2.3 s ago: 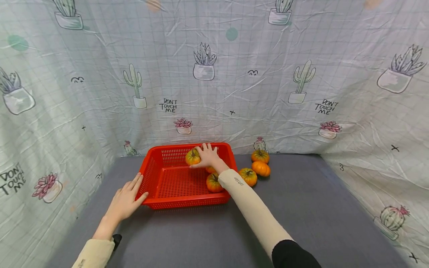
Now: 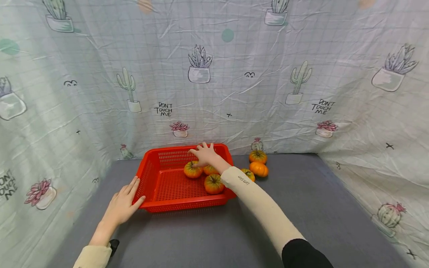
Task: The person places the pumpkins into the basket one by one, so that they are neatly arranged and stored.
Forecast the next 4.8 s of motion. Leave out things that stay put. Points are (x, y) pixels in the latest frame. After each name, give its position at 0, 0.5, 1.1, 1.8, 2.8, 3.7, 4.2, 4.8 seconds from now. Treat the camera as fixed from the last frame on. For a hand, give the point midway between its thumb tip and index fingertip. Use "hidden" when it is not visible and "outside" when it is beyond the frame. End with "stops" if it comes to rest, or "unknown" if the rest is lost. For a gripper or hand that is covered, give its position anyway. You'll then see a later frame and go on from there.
right hand: (189, 159) (215, 150) (245, 154) (263, 154) (258, 156) stops

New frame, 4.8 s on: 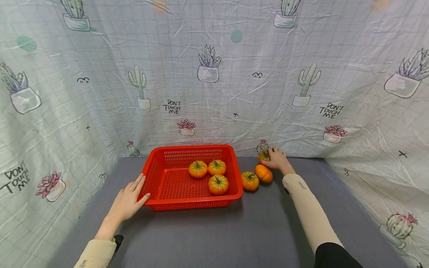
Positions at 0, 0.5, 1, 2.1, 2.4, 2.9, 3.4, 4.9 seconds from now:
small orange pumpkin: (265, 157) (264, 154) (265, 157) (257, 166) (252, 168) (237, 174) (224, 178) (199, 181)
right hand: (264, 156) (261, 152) (260, 157) (253, 166) (247, 168) (232, 173) (219, 178) (194, 180)

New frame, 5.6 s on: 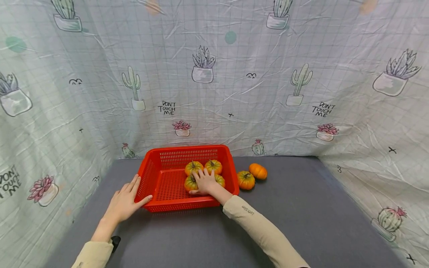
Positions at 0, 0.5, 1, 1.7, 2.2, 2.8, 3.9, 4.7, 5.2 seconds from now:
right hand: (188, 183) (189, 184) (190, 185) (194, 179) (206, 177) (236, 173) (258, 171) (257, 172) (263, 174)

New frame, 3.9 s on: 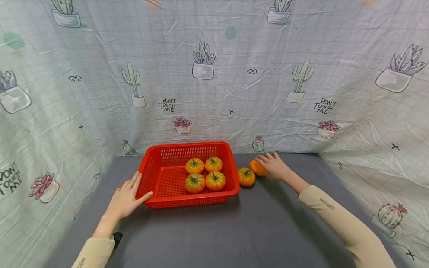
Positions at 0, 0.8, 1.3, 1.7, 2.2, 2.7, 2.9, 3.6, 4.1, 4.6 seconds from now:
small orange pumpkin: (259, 167) (259, 168) (267, 169) (269, 169) (271, 170) (265, 168) (261, 167) (249, 166) (239, 162) (226, 157)
right hand: (259, 168) (258, 170) (264, 171) (264, 172) (267, 171) (261, 168) (257, 168) (245, 165) (236, 161) (223, 156)

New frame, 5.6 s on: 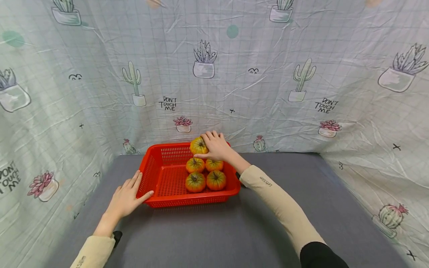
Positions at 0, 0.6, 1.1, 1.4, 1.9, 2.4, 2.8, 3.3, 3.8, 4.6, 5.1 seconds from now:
small orange pumpkin: (200, 147) (189, 151) (180, 159) (177, 163) (175, 168) stops
right hand: (196, 146) (186, 151) (176, 157) (173, 162) (171, 166) (171, 169) (173, 167) (175, 166) (175, 156) (197, 153) (225, 161)

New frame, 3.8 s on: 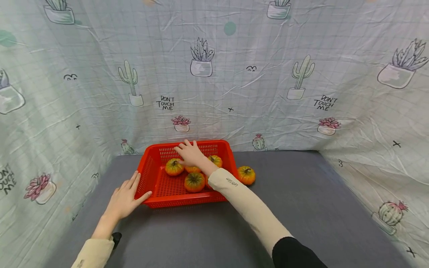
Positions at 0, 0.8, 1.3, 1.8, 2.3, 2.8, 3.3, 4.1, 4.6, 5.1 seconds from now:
small orange pumpkin: (246, 176) (246, 176) (246, 176) (246, 176) (246, 176) (246, 175) (247, 175) (248, 175) (248, 170) (246, 164)
right hand: (173, 156) (195, 153) (223, 160) (245, 162) (247, 171) (244, 174) (243, 176) (244, 177) (244, 172) (242, 164)

